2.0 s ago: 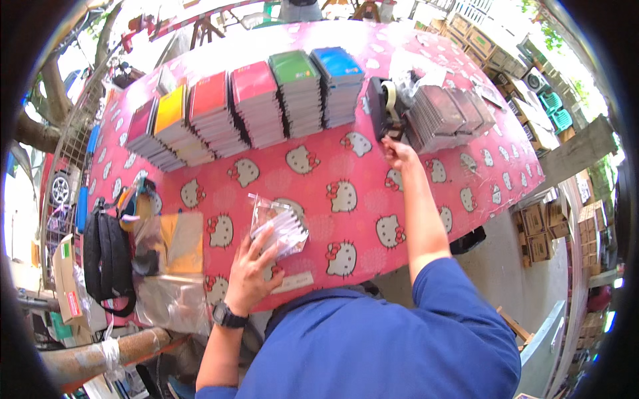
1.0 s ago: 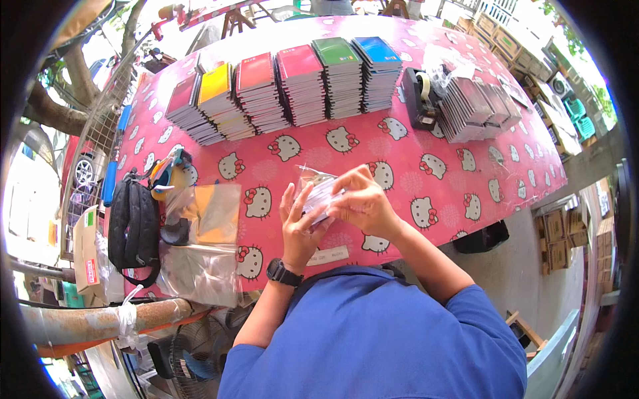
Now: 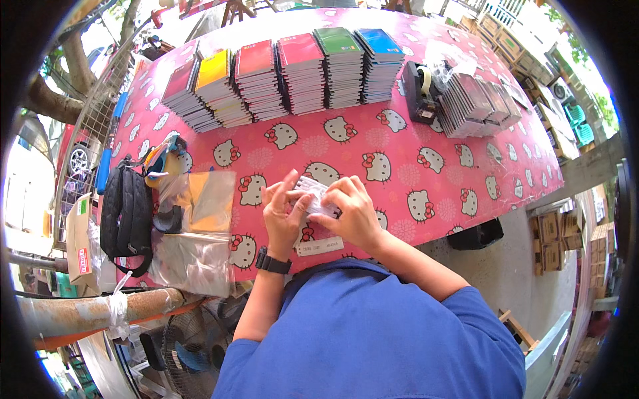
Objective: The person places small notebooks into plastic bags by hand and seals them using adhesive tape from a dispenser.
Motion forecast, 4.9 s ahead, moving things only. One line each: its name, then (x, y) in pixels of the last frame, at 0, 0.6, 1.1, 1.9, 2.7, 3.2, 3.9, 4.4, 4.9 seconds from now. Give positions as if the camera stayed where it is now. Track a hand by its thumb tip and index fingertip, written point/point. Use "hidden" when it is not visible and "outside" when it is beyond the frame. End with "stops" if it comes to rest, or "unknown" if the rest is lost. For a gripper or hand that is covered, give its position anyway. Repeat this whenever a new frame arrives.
notebook bundle in clear plastic bag: (316, 199) (315, 201) (315, 203) (317, 201) (313, 205) (346, 180) (327, 193) (322, 194) (319, 196)
strip of clear tape: hidden hidden (428, 93) (315, 187) hidden hidden hidden hidden hidden
left hand: (309, 199)/(293, 171) (333, 233)/(319, 200) (333, 238)/(323, 203) (329, 237)/(324, 199) (307, 232)/(332, 187) (329, 214)/(301, 167) (341, 221)/(293, 170) (307, 207)/(305, 200) (296, 235)/(313, 203)
right hand: (316, 214)/(326, 202) (334, 169)/(334, 168) (427, 94)/(432, 99) (312, 195)/(331, 175) (321, 193)/(331, 196) (340, 219)/(332, 186) (337, 218)/(341, 165) (350, 221)/(338, 202) (356, 225)/(325, 214)

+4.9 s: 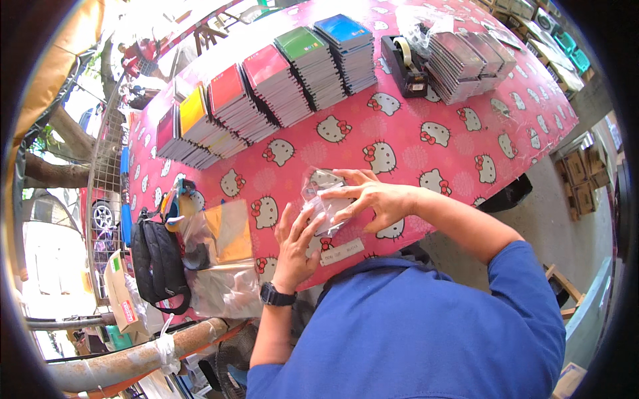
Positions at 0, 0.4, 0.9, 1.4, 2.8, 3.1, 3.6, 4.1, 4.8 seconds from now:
notebook bundle in clear plastic bag: (326, 206) (331, 213) (327, 208) (330, 208) (334, 207) (335, 206) (340, 206) (329, 205) (335, 207)
strip of clear tape: hidden hidden hidden hidden (424, 90) (351, 127) (321, 199) hidden hidden
left hand: (314, 248)/(321, 215) (320, 245)/(330, 216) (304, 172)/(310, 172) (331, 256)/(318, 220) (339, 246)/(332, 222) (341, 245)/(338, 218) (339, 250)/(341, 215) (342, 230)/(336, 213) (328, 195)/(326, 189)
right hand: (369, 226)/(335, 224) (336, 213)/(324, 191) (370, 234)/(347, 222) (382, 235)/(342, 228) (422, 88)/(423, 93) (354, 124)/(359, 129) (323, 210)/(335, 197) (348, 234)/(343, 224) (336, 199)/(330, 178)

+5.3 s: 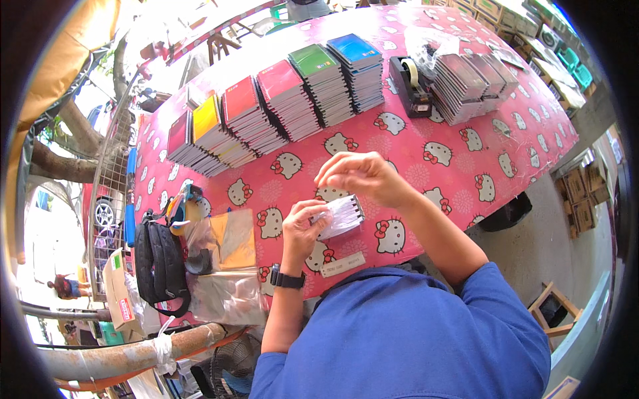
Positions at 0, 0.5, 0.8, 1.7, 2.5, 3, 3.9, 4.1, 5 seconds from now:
notebook bundle in clear plastic bag: (337, 216) (341, 230) (334, 224) (335, 222) (333, 227) (338, 223) (339, 231) (354, 205) (504, 63)
strip of clear tape: hidden hidden hidden hidden (423, 101) (355, 170) hidden hidden hidden
left hand: (332, 223)/(323, 202) (347, 249)/(331, 210) (337, 230)/(331, 225) (368, 251)/(351, 222) (356, 257)/(347, 228) (360, 254)/(352, 224) (337, 257)/(343, 212) (347, 232)/(332, 186) (399, 189)/(376, 173)
right hand: (330, 187)/(321, 184) (354, 255)/(335, 221) (343, 230)/(342, 222) (339, 208)/(343, 206) (424, 104)/(426, 108) (353, 167)/(358, 174) (339, 217)/(346, 218) (358, 194)/(360, 192) (500, 72)/(503, 57)

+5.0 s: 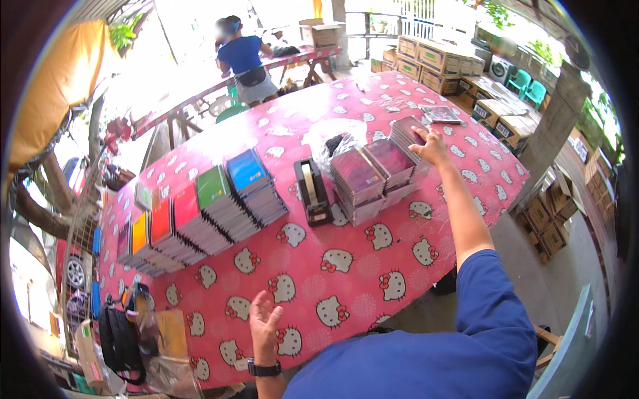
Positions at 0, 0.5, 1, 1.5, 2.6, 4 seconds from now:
notebook bundle in clear plastic bag: (409, 137) (400, 145) stops
clear plastic bag: hidden hidden (171, 379) (182, 376) (146, 295) (232, 309)
black curved paperweight: (145, 352) (145, 352) (145, 352) (145, 351) (153, 368) (153, 368)
left hand: (280, 309)/(264, 293) (251, 348)/(250, 341) (190, 396)/(188, 393) (152, 354)/(141, 350) (159, 344)/(161, 333) (224, 324)/(210, 310)
right hand: (409, 147)/(413, 127) (227, 299)/(224, 296) (195, 380)/(193, 376) (196, 371)/(196, 368) (188, 312)/(187, 310) (257, 308)/(252, 291)

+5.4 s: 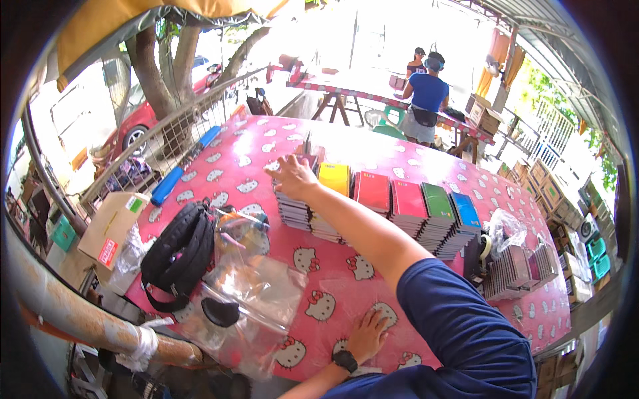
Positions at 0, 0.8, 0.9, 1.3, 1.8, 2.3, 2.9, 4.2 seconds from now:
clear plastic bag: (354, 309) (365, 325) stops
purple spiral notebooks: (296, 172) (368, 322) (365, 321) (360, 324) (361, 323) (351, 319) (345, 315) hidden
yellow spiral notebooks: (334, 178) (334, 178) (334, 178) (329, 175) (336, 174) (383, 326) (367, 320) (362, 330)
left hand: (385, 334)/(384, 317) (365, 326)/(363, 316) (364, 325)/(363, 316) (359, 325)/(353, 320) (356, 323)/(351, 317) (345, 312)/(344, 315) (357, 328)/(353, 317) (353, 324)/(353, 320)
right hand: (275, 191)/(271, 176) (363, 304)/(353, 299) (356, 293)/(347, 288) (304, 207)/(301, 192) (315, 187)/(310, 180) (375, 301)/(369, 299) (371, 312)/(375, 300) (352, 206)/(350, 199)

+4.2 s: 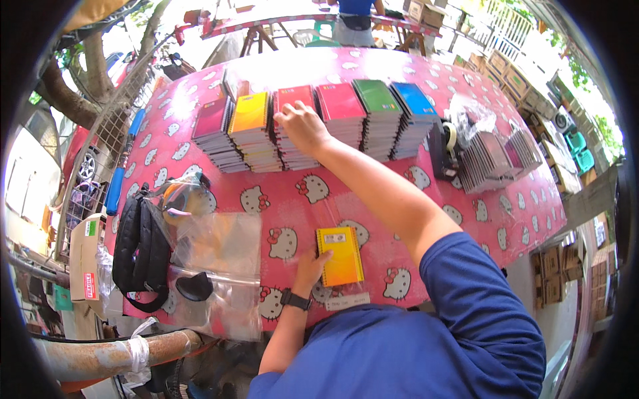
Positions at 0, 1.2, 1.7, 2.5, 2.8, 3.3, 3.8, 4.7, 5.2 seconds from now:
yellow spiral notebooks: (339, 255) (340, 267) (320, 242) (329, 283) (331, 284) (329, 282) hidden hidden hidden
red spiral notebooks: (295, 102) (346, 218) (340, 253) (351, 259) (353, 260) (350, 255) (335, 274) hidden hidden
pink spiral notebooks: (339, 102) (339, 102) (337, 102) (329, 248) (332, 249) (328, 245) (318, 272) (310, 230) hidden
green spiral notebooks: (376, 97) (376, 97) (376, 97) (376, 97) (373, 94) (383, 142) (334, 245) (316, 242) hidden
blue spiral notebooks: (413, 100) (413, 100) (413, 100) (413, 100) (413, 100) (413, 100) (413, 100) (347, 240) (352, 264)
left hand: (330, 250)/(329, 245) (326, 246)/(328, 244) (333, 254)/(327, 245) (330, 249)/(325, 244) (333, 252)/(326, 244) (323, 243)/(321, 241) (327, 249)/(321, 233) (329, 244)/(327, 233) (347, 273)/(322, 229)
right hand: (285, 125)/(281, 119) (326, 180)/(319, 176) (339, 116)/(338, 108) (375, 137)/(383, 127) (375, 103)/(393, 99) (383, 160)/(387, 142) (402, 146)/(407, 142) (347, 271)/(349, 248) (355, 273)/(359, 225)

